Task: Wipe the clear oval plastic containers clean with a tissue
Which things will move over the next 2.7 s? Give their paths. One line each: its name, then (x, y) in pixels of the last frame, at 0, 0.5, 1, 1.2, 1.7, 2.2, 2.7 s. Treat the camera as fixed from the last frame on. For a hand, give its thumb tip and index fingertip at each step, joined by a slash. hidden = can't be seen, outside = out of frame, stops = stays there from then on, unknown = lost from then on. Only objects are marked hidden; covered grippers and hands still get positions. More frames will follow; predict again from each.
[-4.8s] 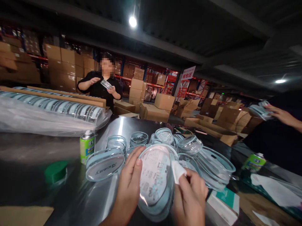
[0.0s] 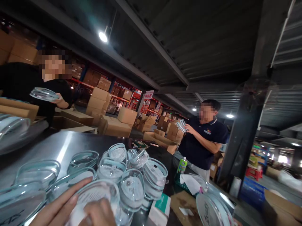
white tissue: (77, 215) (93, 206) (109, 196) (116, 192) (120, 176) (118, 180) (117, 180)

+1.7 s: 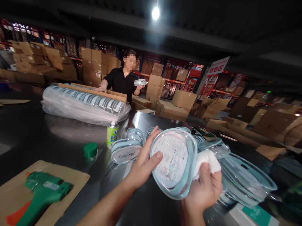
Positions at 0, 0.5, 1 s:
left hand: (160, 149)/(160, 130) (154, 143)/(158, 134) (154, 143)/(157, 135)
right hand: (204, 159)/(208, 155) (202, 163)/(204, 158) (202, 163)/(201, 158)

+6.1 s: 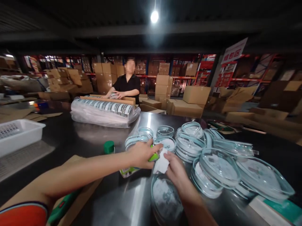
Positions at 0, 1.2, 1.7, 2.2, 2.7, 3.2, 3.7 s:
white tissue: (163, 161) (170, 167) (168, 167) (165, 167) (173, 171) (170, 171) (169, 170)
green spray can: (138, 163) (145, 165) (137, 155) (138, 172) (144, 175) (142, 176) (140, 173)
left hand: (153, 163)/(162, 146) (159, 172)/(169, 155) (143, 154)/(146, 129) (149, 174)/(160, 152) (155, 172)/(166, 153) (156, 172)/(166, 154) (157, 172)/(167, 160)
right hand: (163, 148)/(159, 148) (167, 153)/(163, 154) unknown

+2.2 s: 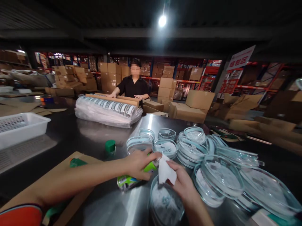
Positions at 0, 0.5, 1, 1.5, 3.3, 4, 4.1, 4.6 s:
white tissue: (166, 171) (173, 175) (170, 175) (169, 174) (170, 165) (200, 190) (200, 192) (203, 203)
green spray can: (137, 174) (143, 177) (142, 178) (140, 175) (143, 181) (121, 122) (122, 124) (123, 132)
left hand: (149, 176)/(160, 155) (155, 174)/(166, 156) (156, 175)/(167, 158) (157, 175)/(168, 164) (147, 195)/(165, 173) (126, 119)/(112, 105) (128, 120)/(118, 108) (128, 124)/(119, 117)
right hand: (162, 159)/(160, 157) (171, 159)/(166, 162) (169, 156)/(164, 157) (168, 158)/(163, 159) (169, 155)/(166, 151) (200, 181)/(203, 178) unknown

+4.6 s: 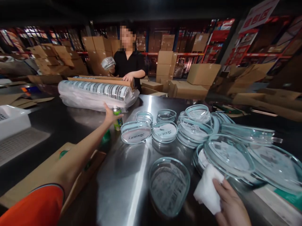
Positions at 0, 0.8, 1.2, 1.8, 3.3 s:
clear oval container with teal rim: (169, 186) (169, 187) (169, 188) (169, 189) (172, 191)
white tissue: (208, 188) (170, 188) (164, 175) (174, 172) (162, 180)
left hand: (121, 109)/(109, 102) (166, 223)/(160, 158) (165, 222)/(160, 157) outside/(160, 158) (165, 225)/(162, 160)
right hand: (213, 178)/(210, 171) (175, 203)/(168, 202) (175, 190)/(168, 190) (175, 182)/(169, 187) (177, 189)/(171, 191)

